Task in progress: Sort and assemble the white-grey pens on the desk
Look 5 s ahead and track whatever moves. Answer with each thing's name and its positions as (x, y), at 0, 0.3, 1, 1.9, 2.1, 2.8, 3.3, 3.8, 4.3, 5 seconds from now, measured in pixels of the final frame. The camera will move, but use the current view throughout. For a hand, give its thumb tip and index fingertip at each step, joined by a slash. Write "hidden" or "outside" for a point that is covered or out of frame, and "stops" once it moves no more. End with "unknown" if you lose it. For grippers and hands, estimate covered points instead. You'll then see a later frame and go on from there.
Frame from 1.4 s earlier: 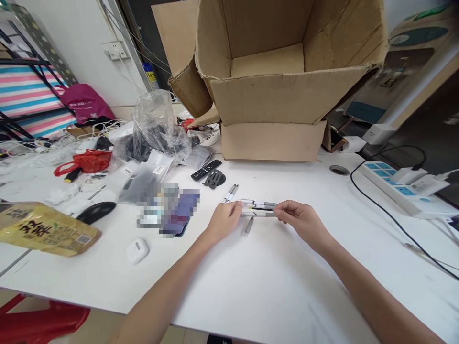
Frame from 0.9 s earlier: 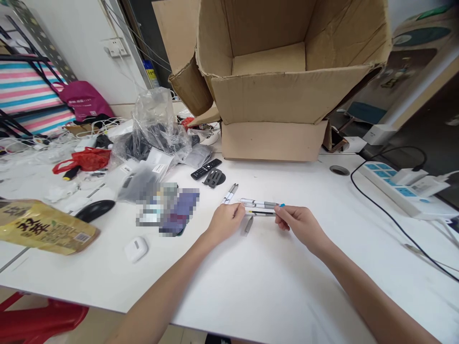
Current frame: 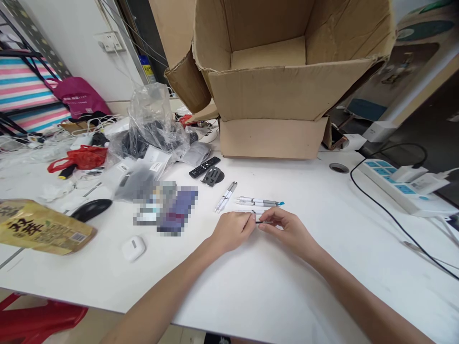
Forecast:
white-grey pen barrel: (251, 221) (241, 208) (240, 208) (246, 216) (251, 220) (252, 225) (254, 224) (254, 225) (254, 219) (240, 223)
black ink refill: (258, 223) (250, 208) (249, 206) hidden hidden hidden hidden hidden hidden hidden
grey pen grip tip: (248, 224) (248, 224) (259, 220) (260, 216) (263, 219) (266, 225) (266, 224) (266, 224) (266, 218) (254, 224)
left hand: (253, 217)/(249, 231) (242, 204)/(240, 218) (241, 203)/(239, 217) (257, 218)/(251, 216) (264, 230)/(258, 220) (264, 230)/(262, 223) (262, 230)/(262, 221) (263, 230)/(262, 222) (259, 224)/(256, 224) (192, 198)/(196, 192)
right hand: (260, 226)/(260, 221) (259, 229)/(248, 224) (264, 222)/(258, 221) (266, 217)/(262, 215) (266, 218)/(264, 220) (268, 214)/(281, 235) (266, 215)/(285, 233) (266, 214)/(280, 238) (267, 215)/(276, 229) (262, 225)/(261, 229)

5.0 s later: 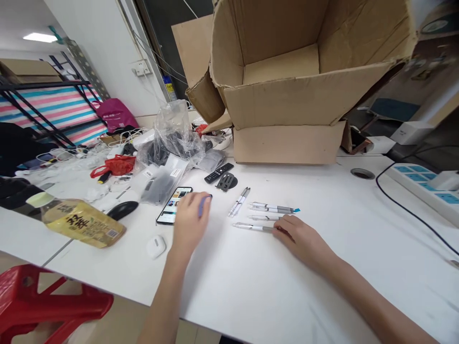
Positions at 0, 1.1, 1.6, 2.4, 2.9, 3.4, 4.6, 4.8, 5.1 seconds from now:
white earbuds case: (156, 247) hidden hidden hidden (152, 230) (209, 267) (228, 258) stops
black plastic clip mount: (227, 182) (227, 182) (227, 182) (227, 182) (227, 182) (227, 182) (276, 213) (283, 222) (279, 224)
left hand: (208, 202)/(212, 196) (173, 223)/(161, 211) (157, 232)/(150, 222) (169, 225)/(171, 216) (159, 226)/(155, 219) (212, 269)/(215, 258) (272, 224)/(271, 198) (287, 239)/(281, 212) (280, 243)/(271, 217)
right hand: (276, 230)/(276, 235) (275, 234)/(273, 234) (275, 233)/(273, 233) (275, 234)/(272, 234) (275, 234)/(272, 234) (275, 234)/(271, 233) (287, 221)/(288, 193) (286, 226)/(280, 199) (275, 236)/(274, 204)

